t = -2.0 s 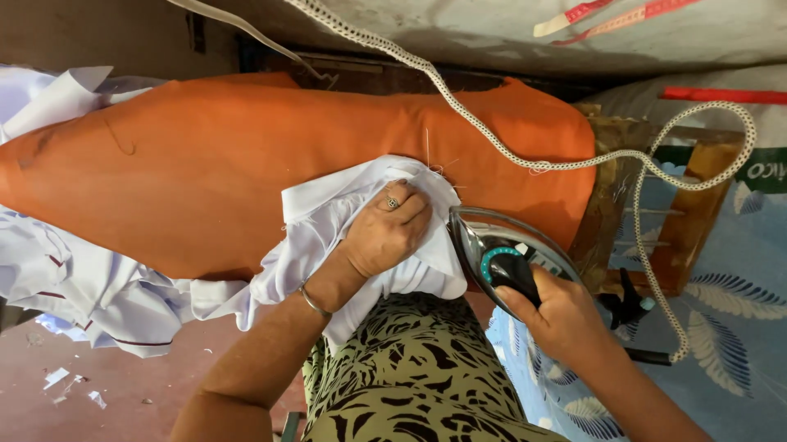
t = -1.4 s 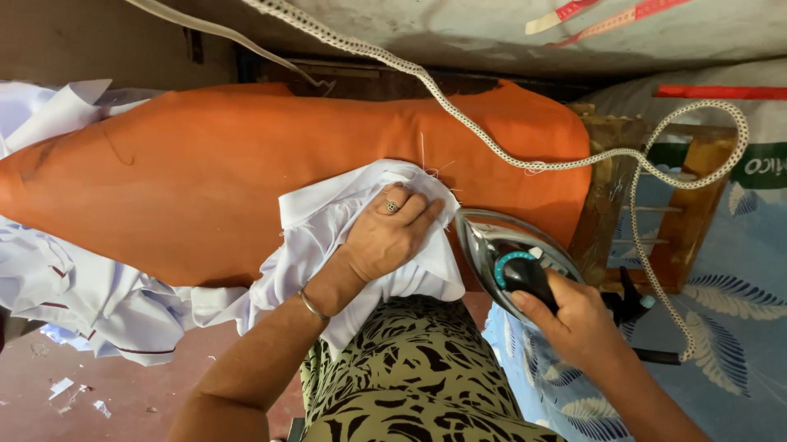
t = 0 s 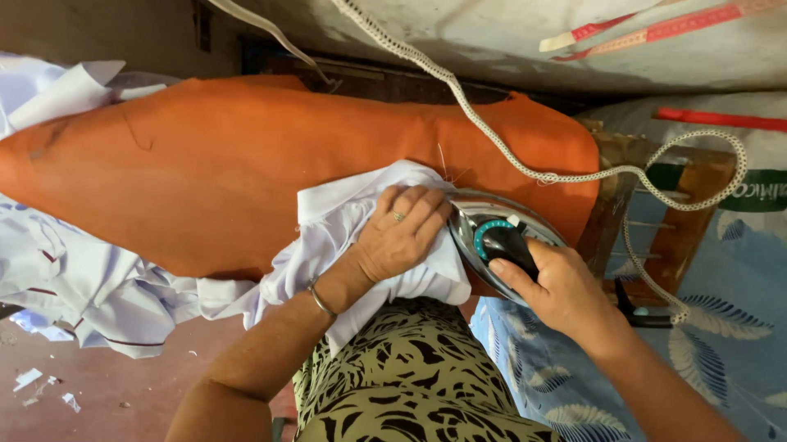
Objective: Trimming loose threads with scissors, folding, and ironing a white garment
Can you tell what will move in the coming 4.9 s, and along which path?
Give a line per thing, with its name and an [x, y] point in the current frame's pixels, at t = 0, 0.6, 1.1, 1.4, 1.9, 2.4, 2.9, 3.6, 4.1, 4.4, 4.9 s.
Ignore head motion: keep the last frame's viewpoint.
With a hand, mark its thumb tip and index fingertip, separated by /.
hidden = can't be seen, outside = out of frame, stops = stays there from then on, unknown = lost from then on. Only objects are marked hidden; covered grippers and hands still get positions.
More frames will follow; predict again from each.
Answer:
steel iron with black handle and teal dial: [504, 244] [494, 241] [493, 240] [496, 247] [497, 245] [491, 241] [489, 242] [496, 251] [497, 255] [493, 250] [502, 274]
left hand: [443, 220]/[448, 209] [423, 220]/[425, 211] [427, 213]/[425, 208] [426, 217]/[423, 208] [428, 215]/[426, 207] [431, 218]/[430, 210] [428, 219]/[427, 209] [426, 217]/[425, 208] [426, 217]/[425, 207] [423, 219]/[428, 205] [425, 220]/[445, 199]
right hand: [493, 263]/[525, 272] [479, 268]/[510, 265] [476, 260]/[507, 263] [483, 271]/[511, 272] [484, 271]/[511, 272] [472, 263]/[504, 268] [474, 259]/[505, 266] [483, 277]/[510, 283] [483, 278]/[508, 279] [473, 273]/[499, 278] [489, 300]/[510, 306]

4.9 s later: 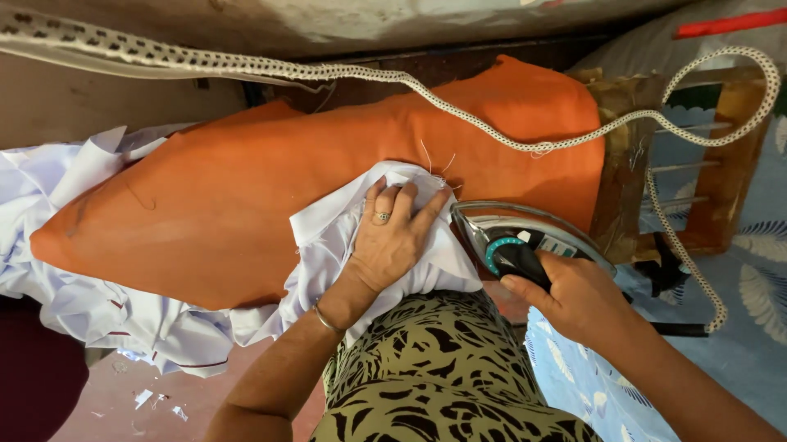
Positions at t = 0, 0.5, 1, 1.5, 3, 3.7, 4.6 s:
steel iron with black handle and teal dial: [523, 252] [538, 254] [522, 241] [509, 232] [557, 249] [476, 207] [476, 205]
left hand: [430, 214]/[446, 189] [432, 212]/[443, 204] [434, 209]/[439, 212] [433, 212]/[431, 220] [425, 210]/[426, 218] [434, 216]/[432, 217] [433, 206]/[429, 207]
right hand: [512, 281]/[538, 282] [535, 281]/[558, 290] [512, 267]/[539, 267] [494, 261]/[526, 257] [576, 268]/[572, 274] [478, 209]/[502, 236] [471, 213]/[502, 228]

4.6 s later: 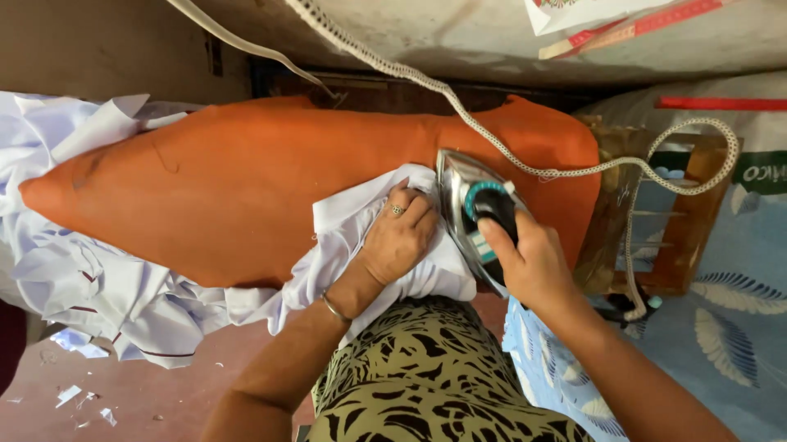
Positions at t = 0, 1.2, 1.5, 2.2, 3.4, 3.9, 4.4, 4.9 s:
steel iron with black handle and teal dial: [482, 217] [482, 212] [477, 190] [477, 198] [496, 256] stops
white garment: [362, 241] [363, 238] [359, 239] [360, 227] [352, 227] stops
right hand: [479, 223]/[502, 242] [482, 218]/[497, 228] [480, 178]/[491, 187] [477, 185]/[492, 199] [481, 279]/[501, 279] [480, 273]/[500, 273] [479, 263]/[497, 262] [478, 269]/[496, 270]

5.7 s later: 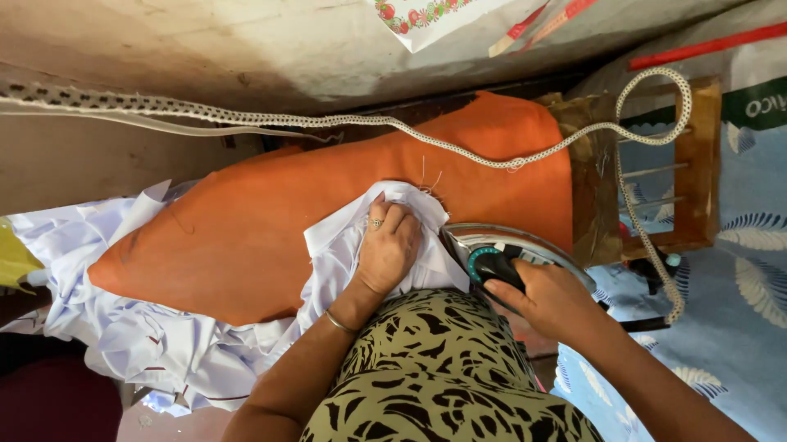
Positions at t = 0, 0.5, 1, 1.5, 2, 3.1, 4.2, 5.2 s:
steel iron with black handle and teal dial: [507, 265] [592, 267] [680, 237] [669, 175] [663, 229] [680, 178] [673, 173] [665, 179]
white garment: [353, 246] [356, 244] [372, 255] [372, 255] [372, 255] [390, 257] [349, 277] [349, 283]
braided power cord with black plug: [484, 161] [484, 161] [484, 161] [484, 161] [421, 168] [587, 75] stops
left hand: [418, 221]/[415, 227] [409, 224]/[407, 221] [134, 168]/[151, 105] outside [209, 25]/[217, 55] [410, 184]/[415, 180] [391, 295]/[388, 299] [392, 298]/[402, 286]
right hand: [489, 284]/[511, 278] [592, 259]/[598, 265] [669, 186]/[675, 218] [679, 114]/[670, 147] [670, 184]/[665, 205] [680, 120]/[673, 148] [693, 144]/[716, 127] [408, 301]/[404, 289]

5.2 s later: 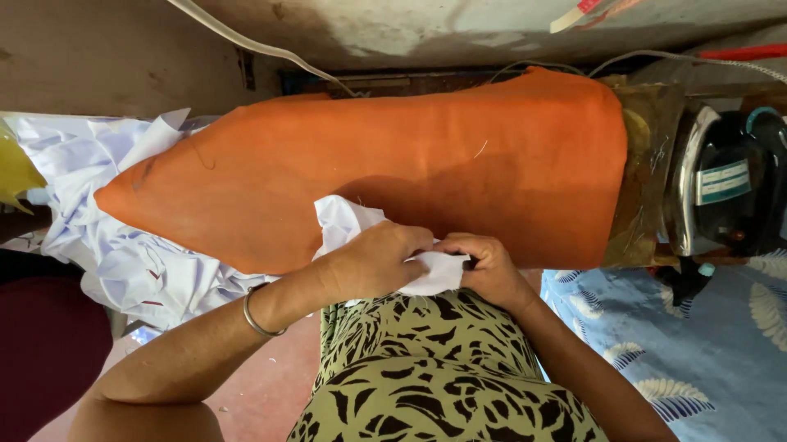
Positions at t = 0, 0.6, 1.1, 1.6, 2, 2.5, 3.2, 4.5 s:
white garment: [375, 246] [371, 245] [388, 264] [395, 256] stops
left hand: [420, 267]/[430, 256] [439, 266]/[442, 262] [446, 260]/[456, 218] [436, 220]/[442, 219] [458, 213]/[456, 214] [459, 211]/[459, 216] [458, 214]/[455, 217] [459, 221]/[458, 219]
right hand: [435, 273]/[432, 260] [426, 288]/[435, 273] [429, 256]/[437, 243] [452, 229]/[458, 212] [458, 221]/[460, 219] [469, 217]/[467, 217] [460, 221]/[463, 217] [463, 226]/[469, 226]

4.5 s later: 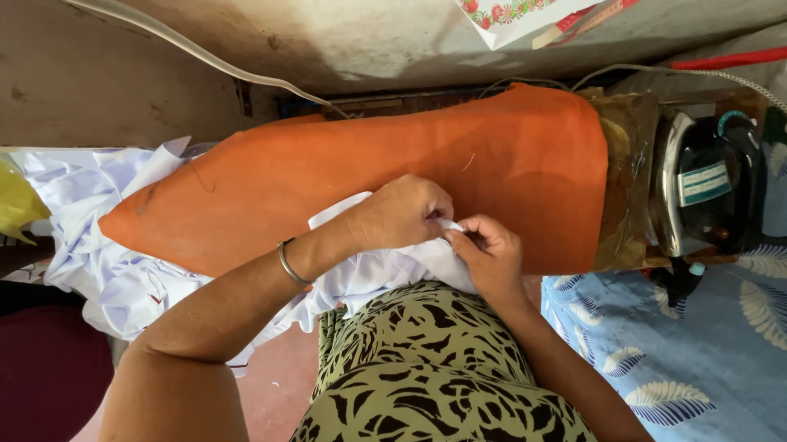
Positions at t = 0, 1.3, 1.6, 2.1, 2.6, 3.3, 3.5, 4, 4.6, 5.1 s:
white garment: [387, 263] [351, 263] [351, 262] [351, 253] [355, 252] [350, 252] [349, 250] [337, 280] [346, 432] [363, 350]
left hand: [445, 228]/[444, 227] [408, 295]/[405, 288] [410, 293]/[407, 281] [425, 241]/[414, 246] [428, 267]/[419, 272] [407, 271]/[406, 275] [407, 262]/[410, 259] [393, 299]/[408, 280] [394, 397]/[405, 403] [416, 331]/[423, 311]
right hand: [451, 234]/[456, 233] [409, 292]/[416, 283] [407, 288]/[418, 283] [419, 254]/[430, 257] [439, 257]/[428, 242] [438, 262]/[433, 250] [439, 258]/[434, 251] [420, 299]/[423, 292] [443, 408]/[435, 352] [433, 289]/[426, 291]

